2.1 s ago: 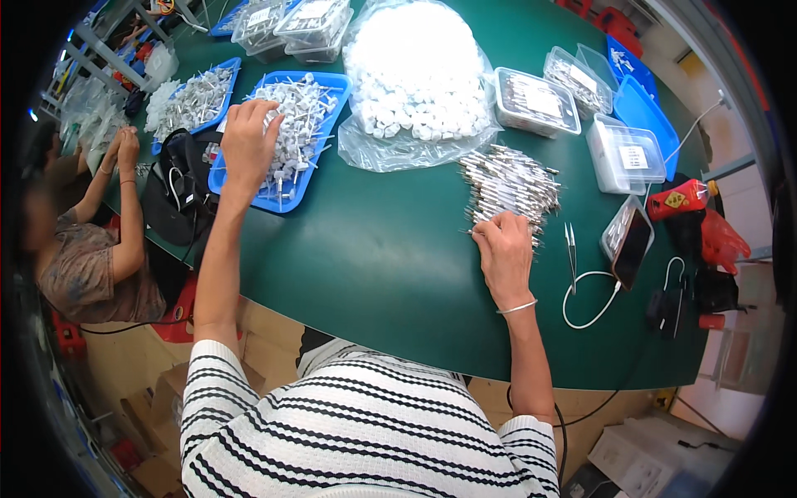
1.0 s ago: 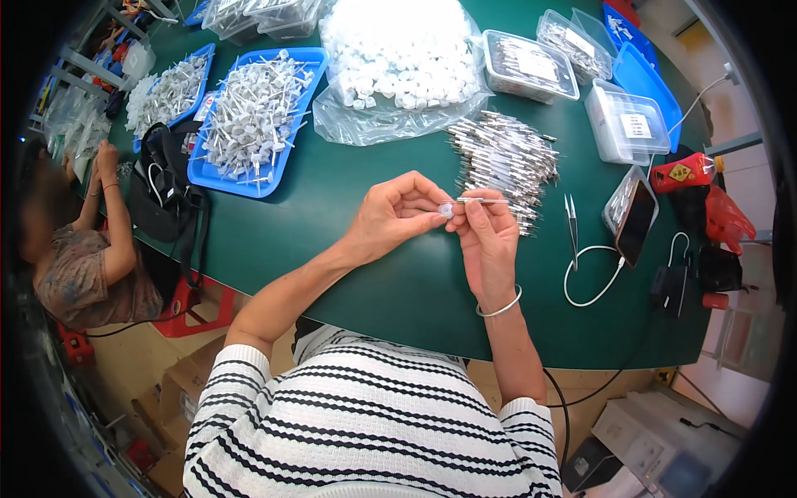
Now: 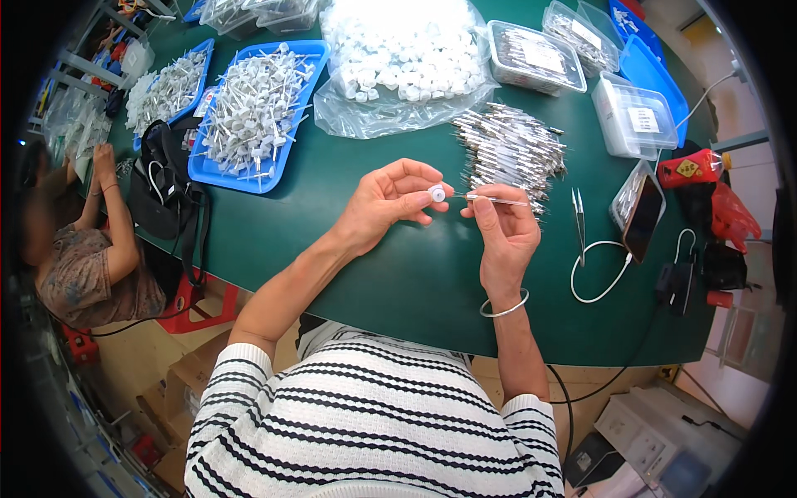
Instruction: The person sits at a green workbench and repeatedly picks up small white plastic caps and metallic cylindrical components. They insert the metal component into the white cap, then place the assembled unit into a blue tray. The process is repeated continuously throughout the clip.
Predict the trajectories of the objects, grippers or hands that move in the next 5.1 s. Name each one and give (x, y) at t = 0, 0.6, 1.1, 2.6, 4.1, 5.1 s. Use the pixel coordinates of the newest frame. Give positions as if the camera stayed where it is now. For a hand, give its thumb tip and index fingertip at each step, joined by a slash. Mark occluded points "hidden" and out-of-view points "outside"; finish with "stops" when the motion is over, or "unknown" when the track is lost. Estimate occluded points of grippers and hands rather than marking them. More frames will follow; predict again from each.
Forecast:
thin metallic cylindrical component: (493, 199) (487, 205) (484, 207) (478, 209) stops
left hand: (431, 194)/(441, 182) (432, 198)/(445, 190) (430, 196)/(445, 191) (432, 200)/(445, 199) stops
right hand: (479, 200)/(482, 192) (467, 203)/(471, 200) (463, 205)/(467, 202) (458, 211)/(469, 210) stops

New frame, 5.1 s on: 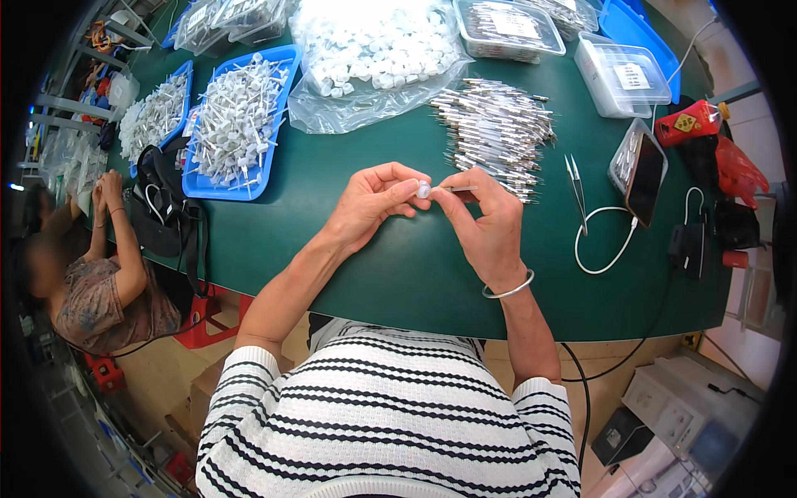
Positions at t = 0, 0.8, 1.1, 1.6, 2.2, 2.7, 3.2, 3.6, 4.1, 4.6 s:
thin metallic cylindrical component: (458, 188) (458, 186) (459, 186) (458, 186) (452, 191) (452, 190) (446, 193) (437, 192) (431, 195) hidden
left hand: (414, 181)/(425, 181) (412, 182)/(420, 179) (412, 181)/(420, 179) (412, 182)/(419, 178) (411, 185)/(421, 171) (412, 182)/(419, 166) (413, 189)/(419, 165) (414, 193)/(418, 173) (413, 196)/(418, 181) (418, 200)/(420, 177)
right hand: (438, 192)/(448, 190) (439, 188)/(448, 189) (440, 186)/(449, 188) (439, 186)/(445, 187) (436, 192)/(437, 192) (440, 189)/(441, 196) (439, 194)/(442, 194) (435, 195)/(442, 198) (432, 200)/(439, 204) (433, 197)/(434, 199)

